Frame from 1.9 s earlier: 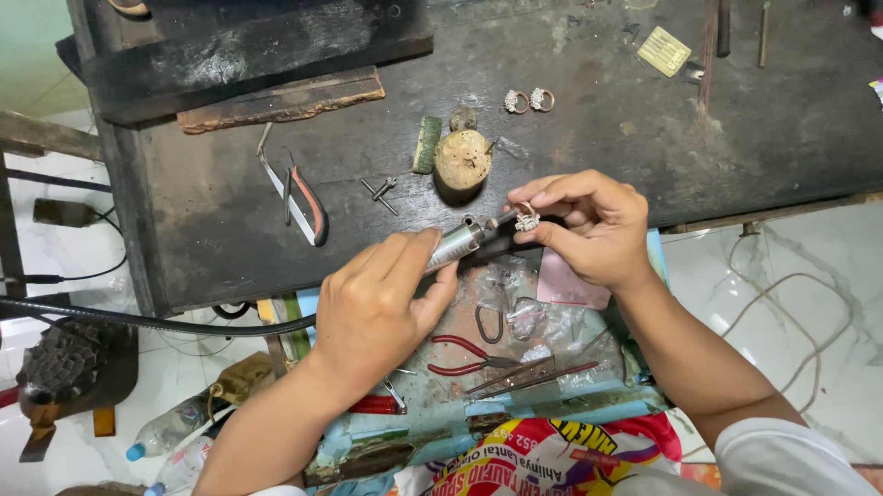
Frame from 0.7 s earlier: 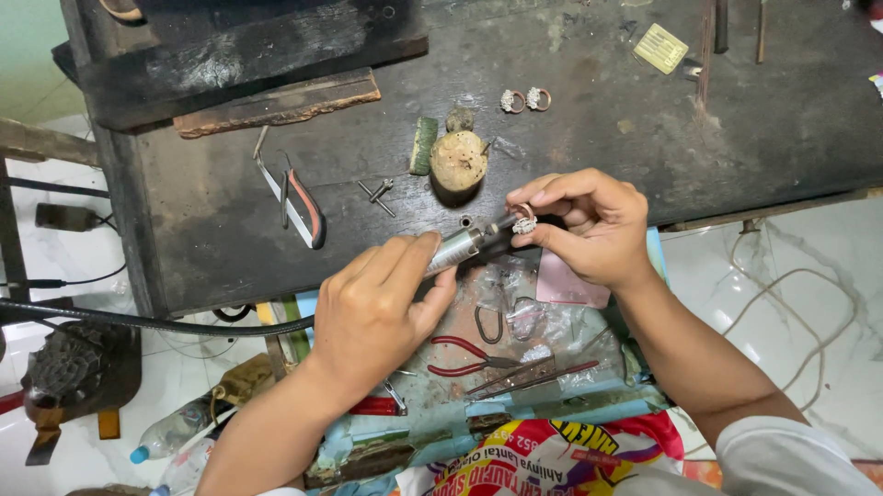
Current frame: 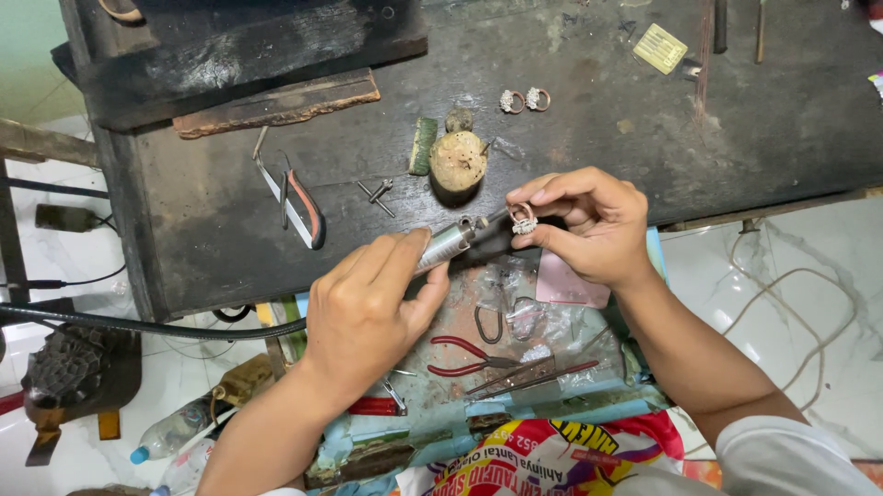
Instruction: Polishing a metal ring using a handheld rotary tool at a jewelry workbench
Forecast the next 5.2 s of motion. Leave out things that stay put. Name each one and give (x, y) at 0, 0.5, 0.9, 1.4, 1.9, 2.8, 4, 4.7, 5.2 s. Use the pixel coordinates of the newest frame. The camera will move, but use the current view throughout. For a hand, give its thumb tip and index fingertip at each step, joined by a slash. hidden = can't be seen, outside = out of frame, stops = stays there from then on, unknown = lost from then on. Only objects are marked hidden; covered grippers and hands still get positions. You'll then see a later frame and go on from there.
left hand: (434, 259)/(429, 240) (443, 267)/(436, 243) (432, 262)/(426, 240) (441, 267)/(434, 243) (441, 267)/(435, 245) (432, 260)/(427, 241) (437, 265)/(431, 243) (437, 266)/(431, 244) (444, 277)/(438, 251)
right hand: (518, 234)/(537, 202) (519, 239)/(534, 206) (522, 237)/(532, 206) (521, 238)/(529, 207) (515, 243)/(526, 211) (518, 233)/(523, 209) (512, 233)/(519, 206) (508, 231)/(517, 205) (505, 234)/(510, 205)

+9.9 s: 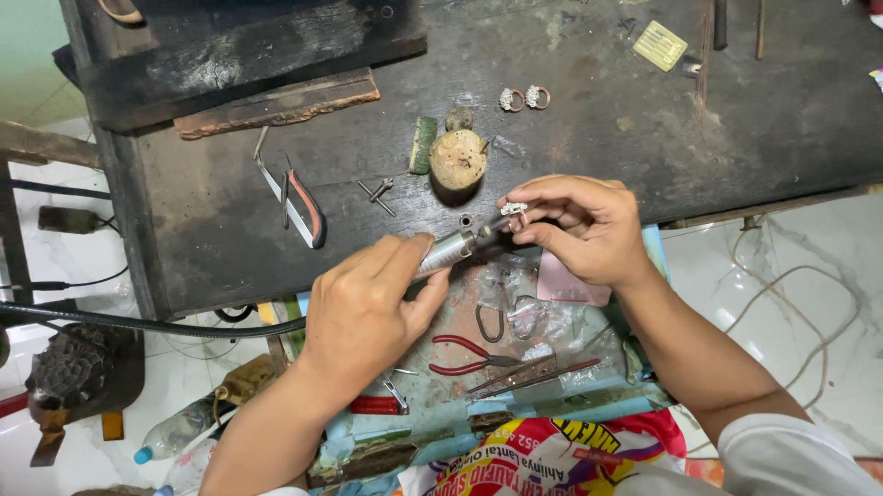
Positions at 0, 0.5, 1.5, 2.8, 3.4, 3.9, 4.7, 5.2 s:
silver rotary tool handpiece: (446, 252) (448, 252) (442, 253) (432, 230) (440, 224) (457, 239) (463, 244) (457, 235)
copper ring with jeweled cluster: (515, 214) (516, 216) (516, 218) (531, 200) (550, 195) (532, 202) (532, 208) (525, 203)
left hand: (441, 268)/(431, 244) (440, 271)/(432, 246) (434, 272)/(427, 249) (442, 242)/(429, 205) (450, 240)/(434, 223) (469, 253)/(453, 229) (474, 260)/(459, 235) (466, 252)/(453, 226)
right hand: (517, 232)/(518, 201) (518, 233)/(519, 200) (514, 237)/(518, 203) (527, 218)/(532, 180) (532, 211)/(539, 170) (526, 217)/(533, 179) (521, 226)/(534, 192) (517, 222)/(530, 189)

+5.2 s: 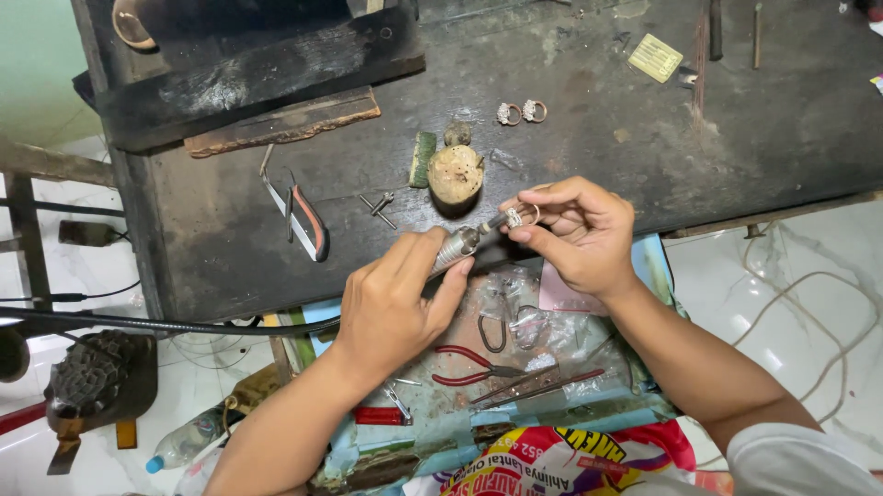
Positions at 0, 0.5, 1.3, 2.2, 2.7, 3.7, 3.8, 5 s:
silver rotary tool handpiece: (454, 248) (455, 250) (430, 229) (434, 226) stops
copper ring with jeweled cluster: (521, 215) (524, 217) (498, 186) stops
left hand: (463, 264)/(449, 239) (464, 267)/(449, 244) (442, 243)/(439, 185) stops
right hand: (514, 234)/(526, 201) (516, 235)/(528, 202) (498, 201)/(505, 167) stops

